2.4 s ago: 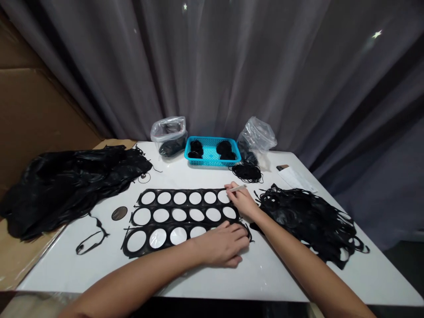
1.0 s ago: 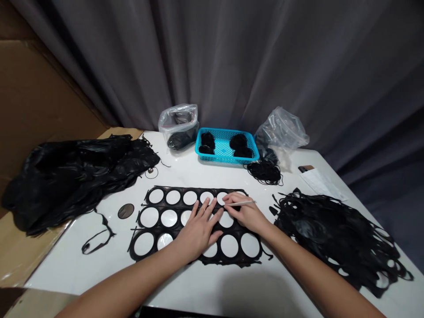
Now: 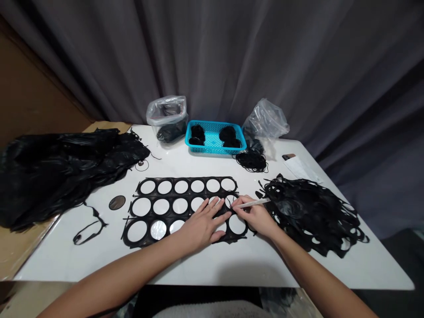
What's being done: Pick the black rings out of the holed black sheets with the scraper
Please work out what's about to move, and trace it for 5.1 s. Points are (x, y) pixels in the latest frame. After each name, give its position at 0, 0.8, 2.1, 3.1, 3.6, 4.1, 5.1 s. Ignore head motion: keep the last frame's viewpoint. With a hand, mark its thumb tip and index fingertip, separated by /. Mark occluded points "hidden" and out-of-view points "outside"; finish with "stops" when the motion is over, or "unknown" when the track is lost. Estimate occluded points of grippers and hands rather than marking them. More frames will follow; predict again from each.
white pen-like scraper: (252, 203) (272, 174) (225, 220) (244, 235) (234, 260) (231, 211) (218, 241)
bunch of thin black rings: (231, 203) (255, 179) (212, 206) (217, 233) (217, 234) (209, 213) (196, 238)
left hand: (223, 234)/(231, 214) (223, 235)/(229, 213) (208, 238)/(215, 218) (212, 266)/(219, 243) (211, 265)/(219, 244) (200, 271)/(201, 246) (197, 274)/(198, 250)
right hand: (235, 207)/(235, 211) (259, 175)/(256, 177) (222, 208)/(217, 209) (223, 239)/(225, 246) (224, 245)/(217, 246) (214, 216)/(215, 221) (202, 243)/(204, 251)

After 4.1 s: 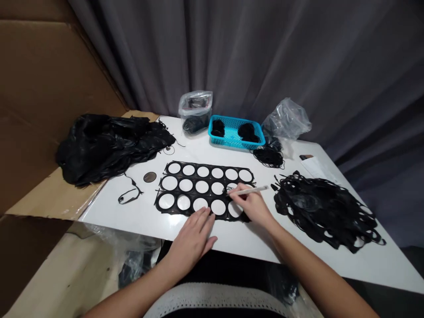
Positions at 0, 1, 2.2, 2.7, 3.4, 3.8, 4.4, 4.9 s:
white pen-like scraper: (249, 191) (235, 214) (235, 185) (233, 192) (280, 152) (288, 149) (230, 168) (229, 170)
bunch of thin black rings: (229, 189) (216, 208) (215, 187) (216, 187) (257, 156) (263, 152) hidden hidden
left hand: (217, 237)/(219, 217) (214, 239)/(216, 221) (214, 214)/(215, 198) (213, 214)/(216, 198) (208, 210)/(215, 197) (213, 204)/(213, 187) (209, 199)/(213, 183) (208, 199)/(213, 183)
right hand: (234, 193)/(233, 198) (220, 214)/(222, 221) (219, 190)/(218, 193) (219, 194)/(220, 199) (262, 152)/(266, 158) (270, 147)/(271, 152) (218, 172)/(218, 174) (217, 175)/(216, 178)

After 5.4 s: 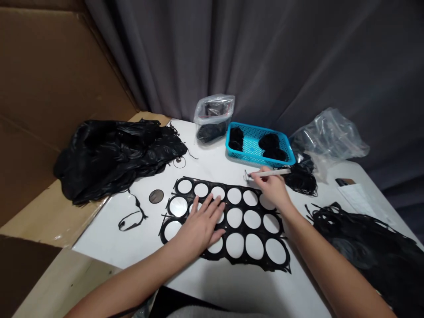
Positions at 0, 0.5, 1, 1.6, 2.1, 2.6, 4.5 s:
white pen-like scraper: (272, 172) (234, 191) (231, 202) (218, 185) (216, 189) (233, 168) (196, 184)
bunch of thin black rings: (248, 177) (216, 194) (217, 190) (199, 191) (198, 193) (221, 170) (187, 179)
left hand: (222, 227)/(224, 205) (213, 224)/(215, 205) (213, 224)/(215, 205) (199, 222)/(198, 203) (200, 222)/(199, 203) (201, 223)/(199, 203) (190, 218)/(184, 201)
right hand: (252, 173)/(255, 179) (220, 197)/(222, 201) (228, 192)/(224, 195) (205, 190)/(207, 194) (202, 197)/(201, 200) (222, 172)/(221, 177) (194, 178)/(192, 182)

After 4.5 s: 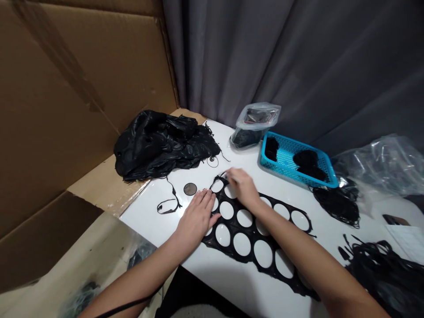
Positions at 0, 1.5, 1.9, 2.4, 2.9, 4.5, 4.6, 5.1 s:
white pen-like scraper: (231, 183) (250, 212) (250, 218) (291, 186) (271, 220) hidden (379, 209) (277, 256)
bunch of thin black rings: (223, 176) (229, 213) (228, 214) (270, 181) (248, 217) hidden (351, 203) hidden
left hand: (220, 214)/(216, 196) (224, 237)/(228, 222) (222, 237)/(227, 222) (218, 235)/(226, 222) (238, 246)/(245, 227) (237, 249)/(244, 235) (235, 258)/(243, 244) (235, 278)/(240, 258)
right hand: (230, 176)/(227, 180) (233, 217)/(232, 221) (233, 219)/(234, 227) (269, 181)/(268, 187) (253, 222)/(253, 227) unknown

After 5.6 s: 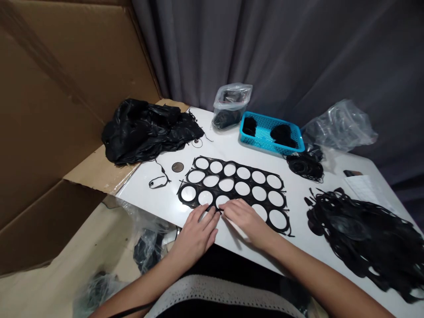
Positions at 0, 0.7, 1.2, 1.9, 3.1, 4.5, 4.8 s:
white pen-like scraper: (234, 226) (223, 198) (219, 209) (218, 175) (276, 152) (303, 200) (302, 202)
bunch of thin black rings: hidden (205, 202) (204, 202) (196, 182) (241, 156) (277, 195) (277, 195)
left hand: (216, 229)/(222, 214) (202, 228)/(204, 210) (201, 227)/(205, 210) (195, 226)/(197, 211) (187, 222)/(190, 210) (267, 221)/(277, 207) (267, 220)/(279, 207)
right hand: (228, 212)/(222, 215) (208, 203)/(208, 208) (207, 211)/(205, 215) (202, 180)/(204, 186) (249, 151)/(256, 158) (283, 196)/(283, 201) (282, 198)/(281, 204)

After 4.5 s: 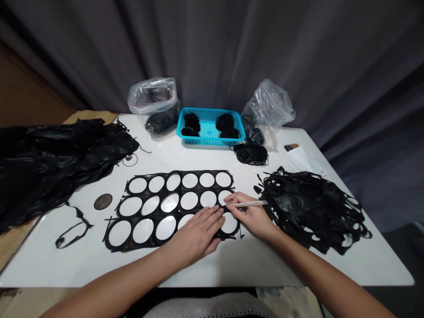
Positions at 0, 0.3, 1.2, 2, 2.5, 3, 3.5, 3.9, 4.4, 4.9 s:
white pen-like scraper: (248, 204) (249, 205) (255, 238) (237, 256) (252, 188) (229, 206) (229, 207) (222, 212) (251, 171) (230, 174)
bunch of thin black rings: (225, 205) (225, 205) (227, 226) (226, 224) (231, 190) (209, 207) (208, 208) (209, 197) (227, 181) (210, 183)
left hand: (220, 238)/(227, 218) (220, 238)/(229, 218) (218, 256)/(226, 238) (214, 255)/(226, 238) (213, 257)/(221, 233) (206, 239)/(207, 218) (206, 239)/(207, 218) (205, 239)/(207, 218) (202, 239)/(207, 217) (206, 213)/(207, 196)
right hand: (230, 205)/(232, 210) (230, 208)/(230, 214) (235, 234)/(231, 237) (234, 234)/(226, 232) (234, 190)/(236, 197) (211, 210)/(209, 212) (211, 210)/(210, 213) (219, 202)/(212, 202) (230, 174)/(240, 178) (214, 179)/(220, 183)

